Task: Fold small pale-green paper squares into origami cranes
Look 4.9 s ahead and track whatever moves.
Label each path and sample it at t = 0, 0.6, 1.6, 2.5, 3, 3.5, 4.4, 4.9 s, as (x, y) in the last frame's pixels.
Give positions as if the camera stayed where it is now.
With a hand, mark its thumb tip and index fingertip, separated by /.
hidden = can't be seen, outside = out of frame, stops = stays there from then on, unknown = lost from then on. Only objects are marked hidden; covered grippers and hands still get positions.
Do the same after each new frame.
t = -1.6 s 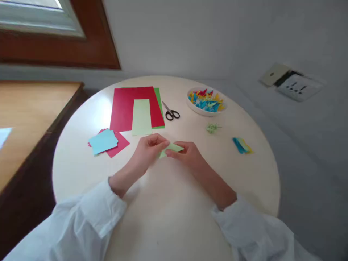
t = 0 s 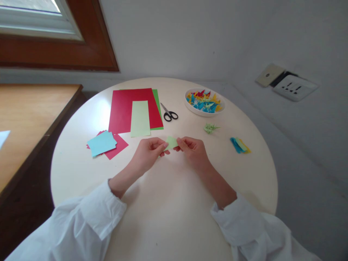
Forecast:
pale-green folded paper crane: (171, 143) (172, 145) (174, 147) (177, 147) (179, 153) (178, 160) stops
left hand: (171, 143)/(168, 152) (168, 146)/(167, 153) (172, 149)/(172, 154) (170, 150)/(171, 149) (169, 152)/(171, 154) (172, 160)/(175, 164) (169, 171)/(173, 166) (166, 173)/(175, 164)
right hand: (176, 138)/(176, 149) (174, 141)/(175, 147) (174, 143)/(177, 141) (176, 142)/(175, 140) (178, 154)/(178, 152) (180, 160)/(179, 163) (178, 158)/(178, 162) (179, 157)/(179, 161)

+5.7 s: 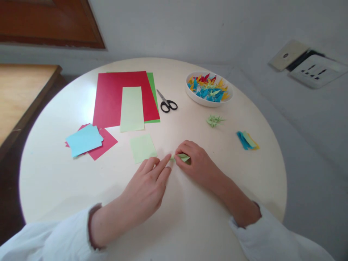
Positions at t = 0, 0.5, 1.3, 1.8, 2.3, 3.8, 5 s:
pale-green folded paper crane: (177, 158) (177, 158) (177, 157) (177, 157) (177, 158) (177, 161) (181, 166)
left hand: (160, 178)/(169, 176) (157, 177)/(165, 172) (160, 182)/(170, 171) (162, 184)/(170, 176) (164, 179)/(174, 169) (173, 164)/(177, 159) (179, 163)/(177, 167)
right hand: (178, 155)/(178, 160) (178, 155)/(177, 160) (180, 153)/(181, 159) (180, 154)/(179, 158) (180, 154)/(177, 155) (183, 162)/(178, 162) (188, 166)/(188, 170)

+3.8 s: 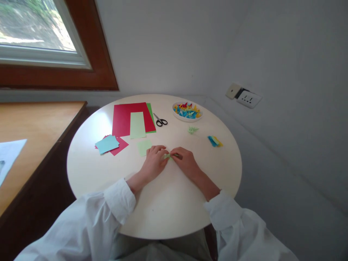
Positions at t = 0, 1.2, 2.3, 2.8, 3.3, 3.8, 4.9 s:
pale-green folded paper crane: (169, 156) (172, 159) (171, 159) (171, 159) (171, 159) (172, 158) (171, 140)
left hand: (166, 158)/(169, 155) (170, 157)/(170, 161) (170, 157)/(169, 160) (170, 158)/(169, 160) (171, 157)/(168, 159) (170, 157)/(168, 159) (166, 140)/(167, 142)
right hand: (173, 156)/(170, 156) (176, 158)/(176, 161) (176, 159)/(177, 161) (177, 158)/(178, 161) (178, 159)/(178, 159) (184, 162)/(176, 161) (173, 144)/(175, 144)

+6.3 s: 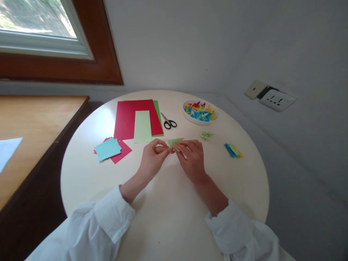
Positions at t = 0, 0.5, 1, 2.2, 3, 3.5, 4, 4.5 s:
pale-green folded paper crane: (174, 143) (171, 142) (170, 140) (169, 141) (176, 147) (178, 147) (169, 147) (169, 149)
left hand: (173, 150)/(166, 148) (171, 148)/(166, 148) (170, 147)/(165, 147) (168, 151)/(164, 146) (167, 158)/(170, 150) (172, 156)/(171, 149) (168, 152)/(168, 148) (171, 152)/(168, 148)
right hand: (175, 147)/(172, 145) (175, 149)/(164, 143) (174, 149)/(163, 141) (172, 151)/(163, 140) (173, 147)/(182, 140) (173, 147)/(178, 146) (173, 150)/(173, 150) (172, 153)/(174, 154)

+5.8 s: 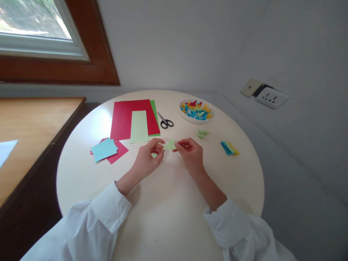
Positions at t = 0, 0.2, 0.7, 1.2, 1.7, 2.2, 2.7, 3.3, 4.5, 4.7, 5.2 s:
left hand: (163, 153)/(165, 145) (164, 153)/(168, 148) (163, 146)/(163, 148) (162, 147)/(163, 150) (164, 150)/(166, 152) (163, 150)/(167, 151) (163, 150)/(167, 151) (166, 151)/(167, 151) (170, 149)/(164, 149) (169, 149)/(163, 148) (165, 145)/(165, 147)
right hand: (174, 142)/(178, 145) (175, 142)/(179, 145) (180, 137)/(180, 145) (180, 139)/(180, 143) (167, 152)/(172, 140) (173, 153)/(174, 152) (173, 152)/(175, 153) stops

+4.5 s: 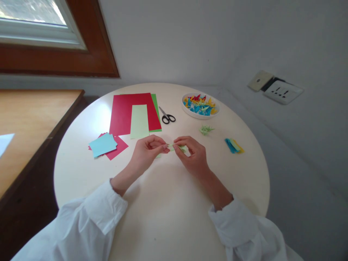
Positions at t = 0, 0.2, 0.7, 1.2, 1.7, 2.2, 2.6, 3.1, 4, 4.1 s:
left hand: (172, 146)/(166, 145) (171, 145)/(165, 144) (167, 141)/(166, 144) (173, 148)/(174, 149) (171, 148)/(174, 150) (171, 148)/(174, 151) (173, 148)/(176, 151) (175, 149)/(176, 151) (172, 149)/(173, 152) (172, 149)/(172, 149)

